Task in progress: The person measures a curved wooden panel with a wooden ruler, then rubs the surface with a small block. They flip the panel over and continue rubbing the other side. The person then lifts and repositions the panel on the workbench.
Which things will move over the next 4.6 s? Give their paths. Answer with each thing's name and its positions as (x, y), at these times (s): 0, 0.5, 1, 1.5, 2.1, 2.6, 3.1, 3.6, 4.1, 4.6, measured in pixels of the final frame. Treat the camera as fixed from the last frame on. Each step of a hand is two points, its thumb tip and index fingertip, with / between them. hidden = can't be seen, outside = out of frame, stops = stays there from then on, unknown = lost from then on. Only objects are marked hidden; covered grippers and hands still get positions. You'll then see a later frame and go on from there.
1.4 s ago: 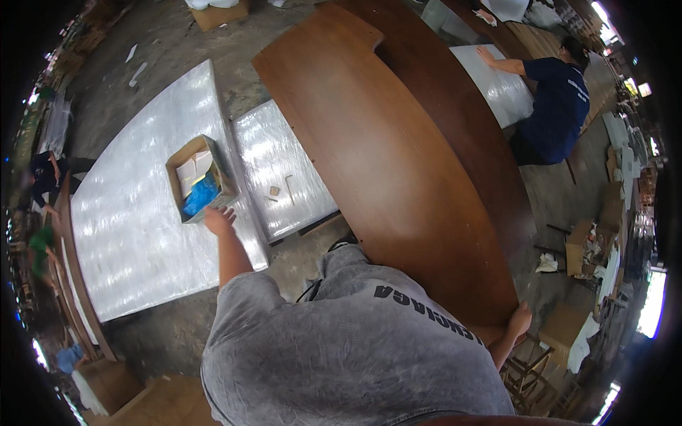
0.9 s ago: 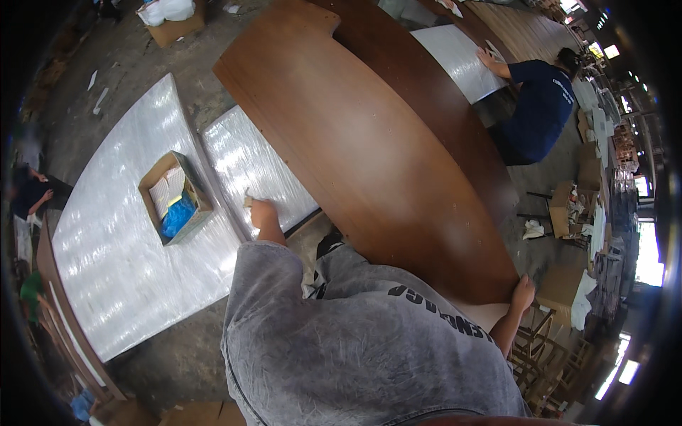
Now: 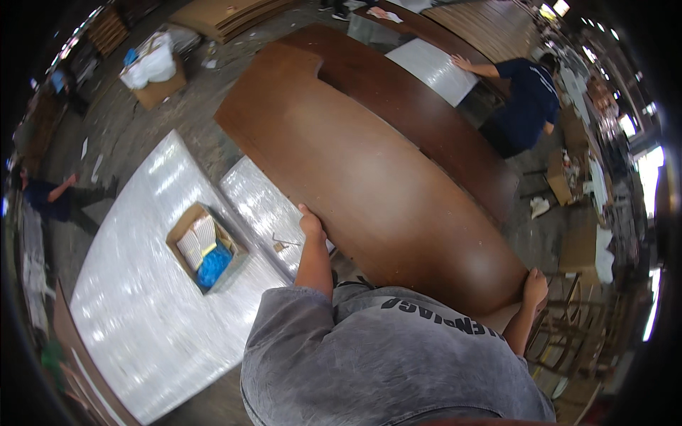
curved brown wooden panel with notch: (368, 181) (353, 195) (352, 207) (341, 212) (336, 212) (318, 187) (333, 203) stops
cardboard box with blue bag and papers: (205, 248) (205, 248) (205, 248) (205, 248) (205, 248) (205, 248) (232, 222) stops
left hand: (302, 204)/(315, 211) (276, 219)/(289, 225) (269, 215)/(281, 229) (324, 263)/(322, 274) (325, 257)/(320, 268) (214, 294)/(219, 300) (232, 258)/(238, 259) (227, 259)/(235, 261) (262, 354)/(273, 354) (336, 392)/(342, 391)
right hand: (536, 268)/(535, 275) (525, 284)/(526, 291) (495, 276)/(494, 283) (456, 266)/(461, 273) (447, 248)/(454, 257) (438, 273)/(444, 268) (397, 313)/(396, 317) (380, 312)/(384, 316) (287, 260)/(292, 251) (289, 239)/(294, 223)

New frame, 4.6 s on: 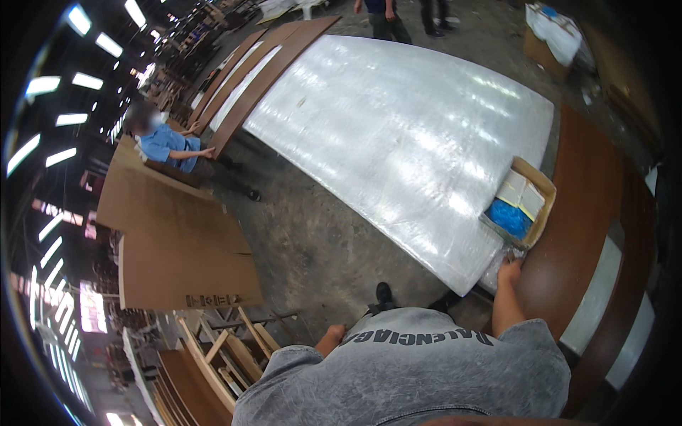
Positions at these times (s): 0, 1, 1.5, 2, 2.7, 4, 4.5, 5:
curved brown wooden panel with notch: (266, 77) (266, 77) (266, 77) (266, 77) (288, 108) (424, 175) (452, 178) (481, 130)
left hand: (345, 323)/(345, 328) (295, 291)/(300, 294) (263, 261)/(270, 261) (249, 240)/(256, 243) (242, 244)/(246, 247) (331, 248)/(335, 268) (333, 243)/(335, 254) (252, 262)/(255, 265)
right hand: (505, 259)/(518, 260) (370, 250)/(370, 260) (299, 215)/(307, 223) (345, 269)/(345, 276) (290, 175)/(298, 183) (396, 317)/(400, 326) (401, 312)/(403, 324) (379, 251)/(394, 258)

